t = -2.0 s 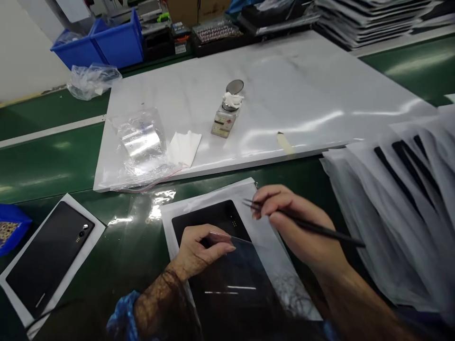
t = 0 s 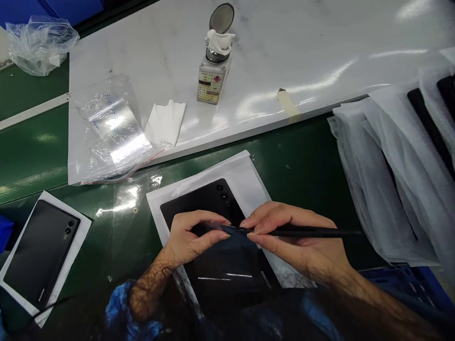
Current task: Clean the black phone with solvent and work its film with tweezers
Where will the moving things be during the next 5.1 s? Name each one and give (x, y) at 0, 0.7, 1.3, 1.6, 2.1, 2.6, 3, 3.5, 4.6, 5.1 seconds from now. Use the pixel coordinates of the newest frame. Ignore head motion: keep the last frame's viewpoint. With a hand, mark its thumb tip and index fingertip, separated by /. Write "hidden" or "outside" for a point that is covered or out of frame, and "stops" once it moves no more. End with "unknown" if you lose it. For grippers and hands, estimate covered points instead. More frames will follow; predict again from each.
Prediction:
black tweezers: (299, 232) (261, 179) (260, 180) (260, 180) (303, 212) (297, 229) (302, 233) (271, 193) (275, 189) (253, 207)
left hand: (242, 236)/(235, 223) (234, 234)/(236, 232) (231, 236)/(238, 235) (232, 235)/(238, 234) (231, 228)/(234, 228) (230, 224)/(230, 226) (226, 220)/(229, 225) (230, 226)/(231, 230) (235, 232)/(233, 232) (238, 243)/(237, 244)
right hand: (237, 229)/(250, 237) (228, 178)/(244, 183) (226, 179)/(238, 184) (224, 180)/(238, 185) (258, 215)/(269, 220) (245, 231)/(257, 239) (246, 229)/(258, 240) (240, 195)/(258, 201) (244, 184)/(248, 189) (237, 199)/(217, 205)

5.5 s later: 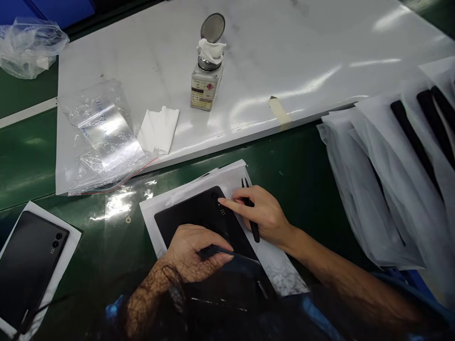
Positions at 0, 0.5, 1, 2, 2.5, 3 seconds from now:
small white wipe: (211, 51) (211, 51) (211, 51) (211, 51) (211, 51) (203, 61)
black tweezers: (251, 210) (246, 197) (240, 201) (257, 202) (267, 175) (233, 67)
clear plastic film sheet: (227, 282) (228, 282) (227, 284) hidden hidden (227, 264)
right hand: (233, 199)/(211, 204) (233, 188)/(212, 191) (229, 191)/(206, 196) (238, 181)/(221, 181) (239, 153)/(226, 153) (208, 62)/(207, 68)

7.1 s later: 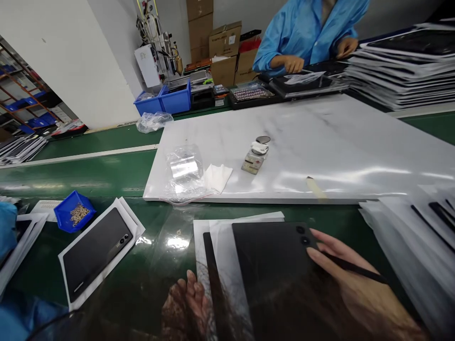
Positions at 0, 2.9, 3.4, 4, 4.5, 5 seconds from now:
small white wipe: (259, 148) (259, 148) (259, 148) (263, 161) (253, 235) (255, 252)
black tweezers: (345, 264) hidden (320, 209) (289, 174) (277, 253) (285, 269)
clear plastic film sheet: hidden hidden hidden (262, 309) (262, 315) (265, 319)

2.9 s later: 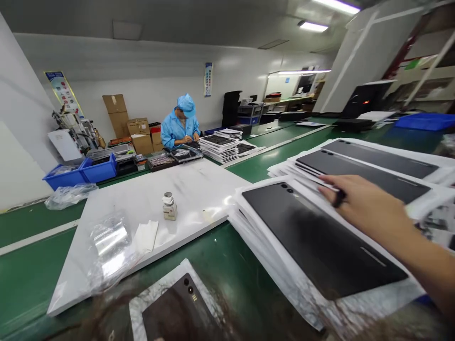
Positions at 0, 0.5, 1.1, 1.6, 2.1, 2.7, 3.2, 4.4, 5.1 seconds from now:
small white wipe: (168, 199) (168, 199) (172, 209) (182, 278) (188, 296) (194, 266) (186, 278) (187, 262) (172, 199)
black tweezers: (338, 197) (205, 232) (189, 213) (201, 286) (209, 298) (213, 276) (206, 289) (204, 270) (191, 210)
right hand: (322, 162)/(323, 184) (191, 223)/(188, 226) (175, 209)/(175, 212) (183, 275)/(182, 282) (187, 286)/(192, 298) (196, 264)/(194, 271) (187, 273)/(186, 282) (187, 260)/(187, 268) (179, 204)/(174, 203)

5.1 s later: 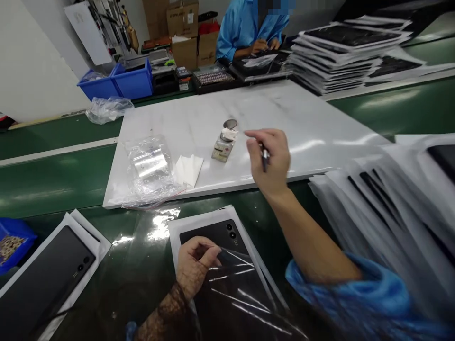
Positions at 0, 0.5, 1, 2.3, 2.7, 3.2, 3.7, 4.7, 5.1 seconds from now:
black tweezers: (264, 156) (269, 281) (277, 278) (286, 275) (264, 230) (263, 232) (263, 233) (265, 291) (261, 290)
clear plastic film sheet: (238, 289) (239, 299) (228, 299) (224, 293) (224, 294) (226, 294) (226, 295) (224, 300) (225, 306)
left hand: (222, 247)/(215, 250) (218, 246)/(212, 249) (230, 257)/(219, 259) (227, 253)/(217, 255) (228, 254)/(218, 258) (227, 257)/(220, 259) (227, 256)/(219, 259) (227, 263)/(218, 256) (231, 261)/(224, 264)
right hand: (244, 143)/(234, 141) (235, 258)/(234, 266) (248, 257)/(234, 256) (243, 267)/(252, 274) (241, 223)/(250, 230) (240, 223)/(248, 232) (239, 222)/(247, 230) (232, 269)/(232, 282) (232, 270)/(226, 275)

